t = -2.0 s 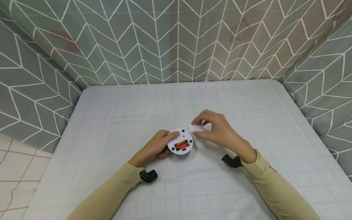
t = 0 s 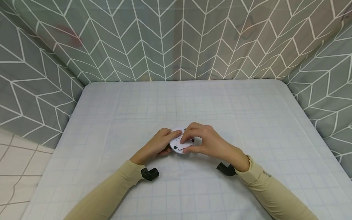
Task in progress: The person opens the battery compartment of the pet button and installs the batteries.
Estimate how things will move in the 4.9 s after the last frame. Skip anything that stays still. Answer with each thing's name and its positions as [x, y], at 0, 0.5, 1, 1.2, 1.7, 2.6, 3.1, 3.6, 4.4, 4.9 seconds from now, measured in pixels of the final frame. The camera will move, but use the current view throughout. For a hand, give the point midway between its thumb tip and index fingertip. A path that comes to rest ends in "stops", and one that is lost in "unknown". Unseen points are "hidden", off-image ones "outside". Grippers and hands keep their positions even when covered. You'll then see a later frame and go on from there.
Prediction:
round blue and white pet button: [181, 141] [182, 140] [181, 141] [181, 141] [181, 142] [181, 139] [180, 134] stops
small white battery cover: [185, 145] [184, 145] [183, 146] [183, 146] [183, 147] [182, 145] [181, 140] [180, 139] hidden hidden
left hand: [178, 140] [178, 139] [178, 139] [178, 140] [180, 139] [174, 131] [178, 129] stops
right hand: [182, 150] [185, 139] [180, 143] [180, 144] [181, 140] [183, 135] stops

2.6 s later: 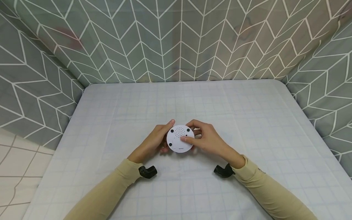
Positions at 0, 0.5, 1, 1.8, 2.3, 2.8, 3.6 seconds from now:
round blue and white pet button: [180, 139] [179, 134] [179, 133] [179, 130] [179, 132] [180, 134] [180, 136]
left hand: [174, 131] [177, 129] [178, 129] [178, 131] [178, 131] [179, 134] [180, 138]

